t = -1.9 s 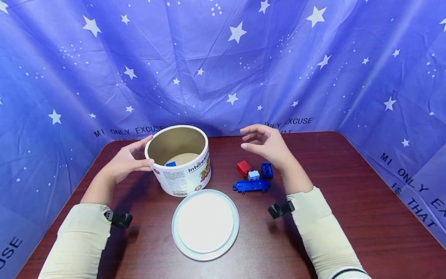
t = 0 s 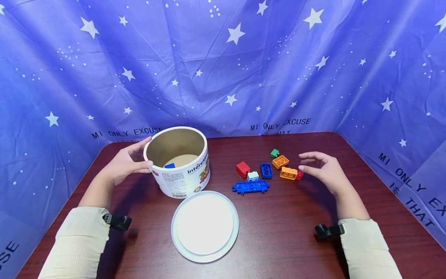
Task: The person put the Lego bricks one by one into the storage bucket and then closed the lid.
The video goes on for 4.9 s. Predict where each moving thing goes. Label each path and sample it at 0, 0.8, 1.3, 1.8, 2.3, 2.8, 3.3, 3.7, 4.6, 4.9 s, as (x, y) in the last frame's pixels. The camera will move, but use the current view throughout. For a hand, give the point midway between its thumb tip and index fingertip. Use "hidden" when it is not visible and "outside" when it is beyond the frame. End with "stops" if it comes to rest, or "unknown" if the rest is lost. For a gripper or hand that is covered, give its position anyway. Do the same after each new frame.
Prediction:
small red Lego brick: (300, 174) (300, 175) (301, 171) (301, 163) (292, 158) (278, 153) (259, 148) (241, 143) (205, 135) (196, 139)
right hand: (304, 162) (303, 174) (305, 171) (305, 162) (294, 158) (282, 152) (261, 147) (243, 143) (206, 133) (197, 138)

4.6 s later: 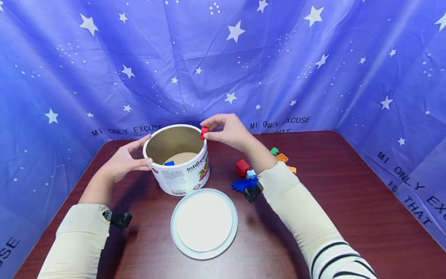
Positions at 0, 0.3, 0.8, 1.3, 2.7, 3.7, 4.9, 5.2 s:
small red Lego brick: (204, 133) (195, 137) (189, 136) hidden hidden hidden hidden hidden
right hand: (205, 131) (197, 136) (191, 134) (196, 134) (251, 146) (284, 157) (296, 170) (295, 172)

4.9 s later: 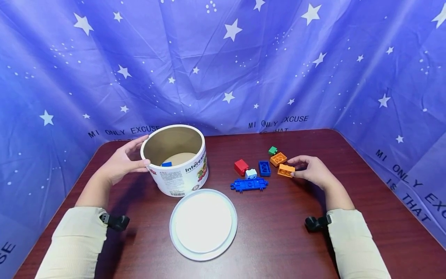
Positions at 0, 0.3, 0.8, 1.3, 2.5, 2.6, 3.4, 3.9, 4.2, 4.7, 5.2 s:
light orange Lego brick: (286, 170) (286, 170) (286, 168) (285, 157) (243, 142) (241, 141) (212, 129) (195, 129) (185, 135) (179, 156) hidden
right hand: (294, 169) (294, 171) (294, 168) (292, 157) (251, 143) (248, 141) (218, 128) (200, 129) (190, 134) (185, 133) (197, 132)

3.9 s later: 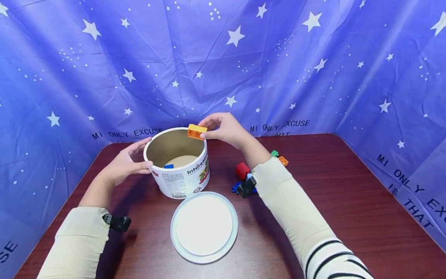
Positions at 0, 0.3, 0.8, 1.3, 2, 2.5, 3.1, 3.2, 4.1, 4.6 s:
light orange Lego brick: (197, 132) (187, 137) (182, 158) hidden hidden hidden hidden hidden hidden hidden
right hand: (202, 132) (192, 137) (188, 136) (200, 135) (225, 140) (244, 144) (266, 146) (269, 147) (287, 155) (285, 161)

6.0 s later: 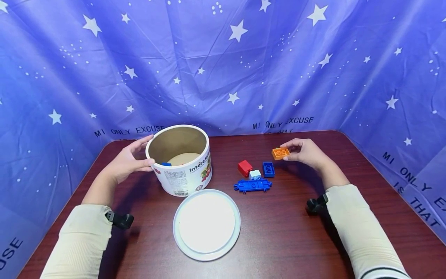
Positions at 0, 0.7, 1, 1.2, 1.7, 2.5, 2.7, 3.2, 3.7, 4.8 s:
orange Lego brick: (281, 153) (270, 142) (263, 138) (258, 135) (243, 130) (212, 129) (206, 131) (192, 139) (185, 135) (191, 156)
right hand: (287, 153) (276, 142) (269, 137) (263, 134) (247, 130) (216, 129) (211, 131) (197, 138) (191, 134) (210, 133)

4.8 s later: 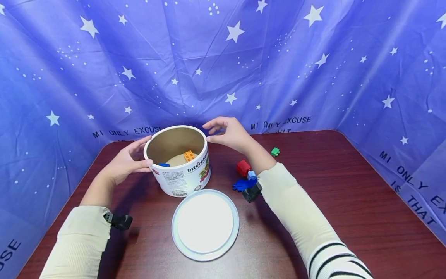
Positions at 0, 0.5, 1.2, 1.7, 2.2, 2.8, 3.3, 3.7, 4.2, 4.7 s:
small green Lego brick: (275, 152) (275, 152) (275, 152) (275, 152) (275, 152) (274, 151) (275, 152) (276, 151) (274, 148) (267, 147)
right hand: (207, 133) (226, 135) (253, 137) (272, 139) (278, 145) (279, 150) (278, 152) (279, 151) (277, 148) (270, 147)

